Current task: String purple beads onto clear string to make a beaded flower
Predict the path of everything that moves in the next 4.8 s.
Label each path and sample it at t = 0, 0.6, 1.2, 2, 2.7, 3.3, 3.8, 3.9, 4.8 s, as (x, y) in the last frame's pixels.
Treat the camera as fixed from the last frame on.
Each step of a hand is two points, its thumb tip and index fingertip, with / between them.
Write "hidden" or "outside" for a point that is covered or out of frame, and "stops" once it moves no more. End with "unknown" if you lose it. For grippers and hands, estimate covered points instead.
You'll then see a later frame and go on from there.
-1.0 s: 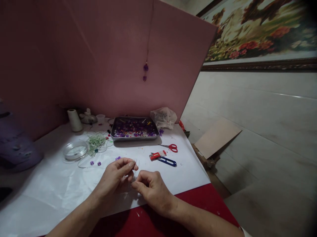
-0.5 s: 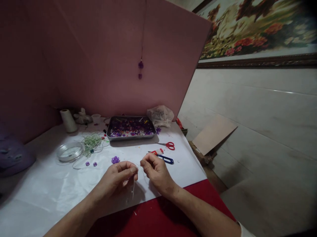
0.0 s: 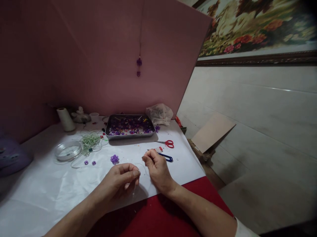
clear string with purple beads: (138, 178) (131, 172) (132, 170) (130, 172) (127, 173) (125, 173) (125, 174) (124, 175) (131, 172)
left hand: (142, 170)/(138, 177) (135, 163)/(132, 166) (135, 164)/(133, 166) (134, 160)/(134, 168) (131, 160)/(128, 166) (129, 158)/(125, 164) (128, 157)/(124, 163) (127, 157)/(124, 162) (136, 160)/(136, 167)
right hand: (144, 156)/(147, 163) (129, 171)/(135, 170) (130, 171)/(136, 171) (136, 170)/(134, 174) (136, 173)/(134, 178) (136, 176)/(133, 177) (135, 179)/(131, 181) (135, 180)/(131, 182) (137, 165)/(142, 170)

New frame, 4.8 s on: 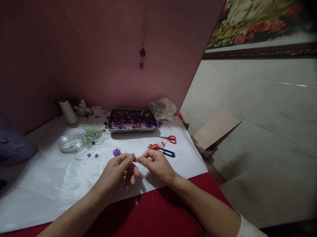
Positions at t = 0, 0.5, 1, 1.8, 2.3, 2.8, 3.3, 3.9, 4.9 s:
clear string with purple beads: (133, 166) (138, 168) (134, 165) (138, 170) (138, 163) (139, 164) (139, 167) (141, 166) (135, 165)
left hand: (137, 154)/(137, 161) (142, 160)/(141, 167) (138, 157)/(133, 164) (140, 164)/(134, 172) (140, 160)/(134, 170) (141, 162)/(138, 169) (142, 163)/(139, 169) (143, 163)/(136, 173) (137, 156)/(136, 161)
right hand: (138, 159)/(143, 164) (147, 146)/(150, 153) (152, 156)/(154, 156) (142, 142)/(140, 139) (137, 172)/(132, 161) (140, 162)/(139, 161) (139, 164)/(138, 154) (148, 162)/(140, 152) (140, 174)/(137, 176)

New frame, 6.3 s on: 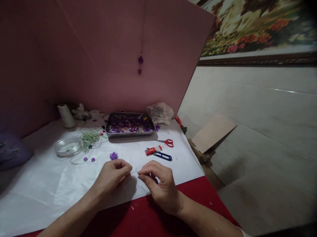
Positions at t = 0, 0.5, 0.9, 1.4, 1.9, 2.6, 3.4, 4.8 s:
left hand: (135, 165)/(129, 173) (140, 169)/(135, 175) (139, 167)/(136, 175) (140, 167)/(137, 174) (138, 164)/(135, 170) (138, 166)/(136, 171) (137, 165)/(134, 171) (139, 168)/(137, 174)
right hand: (142, 175)/(138, 176) (140, 173)/(138, 176) (143, 171)/(143, 176) (143, 169)/(143, 173) (141, 184)/(134, 182) (141, 188)/(133, 182) (143, 184)/(139, 187) (142, 177)/(142, 183)

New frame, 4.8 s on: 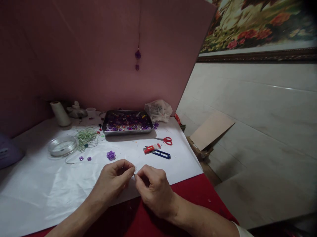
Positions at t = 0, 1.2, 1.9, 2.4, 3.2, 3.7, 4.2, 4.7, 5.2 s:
clear string with purple beads: (135, 172) (137, 172) (136, 170) (137, 171) (138, 172) (128, 168) (126, 170) (135, 173) (138, 176)
left hand: (136, 167)/(134, 174) (139, 169)/(136, 175) (137, 168)/(136, 175) (139, 168)/(134, 175) (141, 170)/(136, 178) (130, 159)/(128, 165) (127, 156)/(127, 165) (138, 170)/(135, 177) (141, 175)/(138, 181)
right hand: (140, 176)/(139, 182) (133, 176)/(135, 170) (136, 168)/(134, 170) (149, 152)/(147, 156) (154, 120)/(154, 122) (134, 151)/(132, 162) (127, 179)/(133, 186) (142, 156)/(132, 151) (141, 153)/(145, 161)

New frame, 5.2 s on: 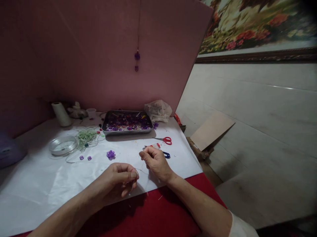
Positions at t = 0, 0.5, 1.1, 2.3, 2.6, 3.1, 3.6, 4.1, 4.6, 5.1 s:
clear string with purple beads: (137, 174) (138, 172) (131, 167) (121, 168) (120, 168) (120, 170) (124, 170) (126, 171) (129, 175) (131, 174)
left hand: (140, 174)/(137, 180) (140, 170)/(138, 177) (133, 162)/(132, 166) (126, 158)/(124, 163) (125, 158)/(121, 161) (124, 154)/(120, 160) (127, 155)/(123, 161) (128, 157)/(125, 163) (134, 160)/(131, 166) (135, 162)/(133, 167)
right hand: (140, 152)/(144, 160) (144, 149)/(144, 154) (126, 170)/(132, 173) (127, 170)/(133, 176) (127, 172)/(134, 176) (130, 175)/(135, 177) (129, 170)/(136, 179) (139, 161)/(141, 171) (133, 166)/(133, 158) (134, 160)/(136, 167)

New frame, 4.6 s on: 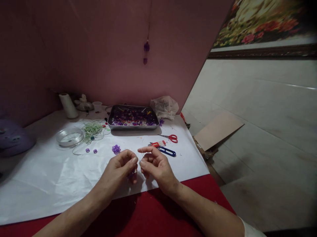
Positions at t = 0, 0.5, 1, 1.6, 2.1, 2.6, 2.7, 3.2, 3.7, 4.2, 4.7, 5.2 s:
clear string with purple beads: (135, 170) (137, 170) (141, 168) (140, 171) (139, 171) (134, 169) (134, 168) (138, 165) (139, 168) (137, 170) (139, 166) (139, 162)
left hand: (141, 156)/(137, 162) (142, 158)/(139, 163) (143, 161)/(145, 164) (142, 167)/(140, 169) (143, 162)/(142, 169) (137, 158)/(133, 163) (137, 158)/(134, 163) (141, 162)/(138, 169) (140, 161)/(141, 167) (140, 165)/(138, 169) (141, 165)/(143, 160) (140, 162)/(142, 159)
right hand: (140, 162)/(139, 153) (141, 156)/(142, 163) (150, 149)/(148, 154) (148, 150)/(148, 154) (149, 148)/(148, 152) (158, 142)/(159, 143) (154, 147)/(151, 147) (141, 164)/(135, 158) (144, 161)/(144, 163) (143, 163)/(142, 167) (145, 156)/(146, 158) (146, 154)/(147, 157)

